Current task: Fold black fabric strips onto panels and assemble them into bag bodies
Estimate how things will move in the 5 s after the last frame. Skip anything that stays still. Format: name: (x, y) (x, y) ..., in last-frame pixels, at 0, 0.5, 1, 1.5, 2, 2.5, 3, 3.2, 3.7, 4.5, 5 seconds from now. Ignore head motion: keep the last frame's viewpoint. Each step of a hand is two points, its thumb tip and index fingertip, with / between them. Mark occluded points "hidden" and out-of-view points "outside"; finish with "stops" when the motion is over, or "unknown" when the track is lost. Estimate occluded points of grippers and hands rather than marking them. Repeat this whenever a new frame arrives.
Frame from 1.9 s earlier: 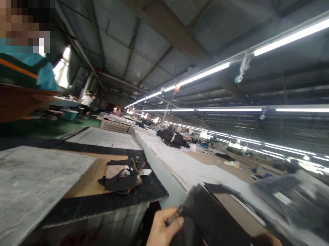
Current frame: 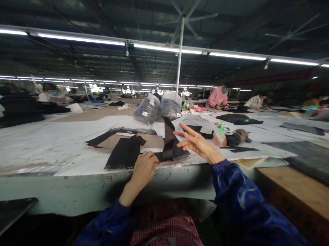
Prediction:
left hand: (155, 163)/(157, 166) (175, 165)/(177, 165) (179, 160)/(180, 159) (179, 158)/(180, 161) (179, 157)/(179, 160) (182, 157)/(179, 161) (181, 158)/(178, 161) (181, 159)/(178, 161) (181, 160)/(178, 161) (177, 155)/(177, 158) (173, 159)/(170, 163)
right hand: (184, 137)/(177, 130) (184, 165)/(181, 161) (195, 151)/(193, 153) (192, 158)/(187, 158) (189, 158)/(188, 159) (189, 157)/(186, 159) (189, 158)/(188, 160) (189, 159)/(187, 159) (189, 160)/(187, 160) (184, 161)/(182, 158) (180, 161)/(182, 157)

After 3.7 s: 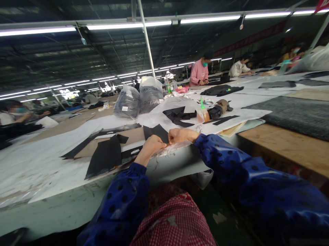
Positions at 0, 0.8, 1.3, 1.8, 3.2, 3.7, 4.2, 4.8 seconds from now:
left hand: (165, 146)/(163, 148) (159, 142)/(159, 146) (156, 148)/(155, 152) (157, 148)/(154, 152) (152, 151)/(152, 152) (152, 152)/(152, 151) (152, 150)/(152, 149) (143, 154)/(142, 158)
right hand: (173, 144)/(171, 145) (166, 147)/(165, 144) (163, 148)/(165, 143) (160, 150)/(165, 145) (155, 153)/(160, 148) (152, 153)/(160, 147) (150, 147)/(150, 145) (149, 155)/(150, 150)

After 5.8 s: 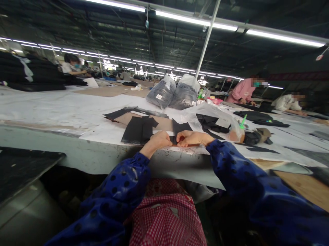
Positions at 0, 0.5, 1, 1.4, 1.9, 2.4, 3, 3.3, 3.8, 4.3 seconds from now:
black and brown bag panel with fabric flaps and orange edge: (159, 130) (158, 128) (159, 129) (160, 128) (159, 128) (158, 128) (166, 129) stops
left hand: (171, 144)/(170, 145) (171, 143)/(169, 145) (171, 144)/(168, 146) (162, 139)/(161, 139) (159, 142)/(159, 143) (160, 143)/(160, 143) (159, 139)/(159, 138) (161, 142)/(159, 144) stops
right hand: (178, 146)/(178, 143) (172, 139)/(174, 139) (175, 140)/(175, 138) (169, 143)/(172, 142) (169, 143)/(172, 142) (165, 137)/(171, 137) (168, 142)/(171, 142) unknown

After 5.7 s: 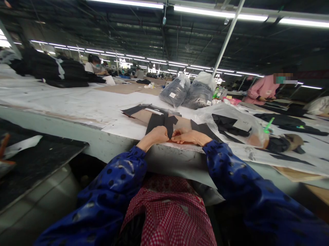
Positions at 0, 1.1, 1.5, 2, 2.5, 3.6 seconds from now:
right hand: (172, 141)/(173, 139) (173, 135)/(176, 132) (177, 136)/(177, 135) (176, 141)/(177, 139) (173, 141)/(176, 138) (174, 134)/(180, 136)

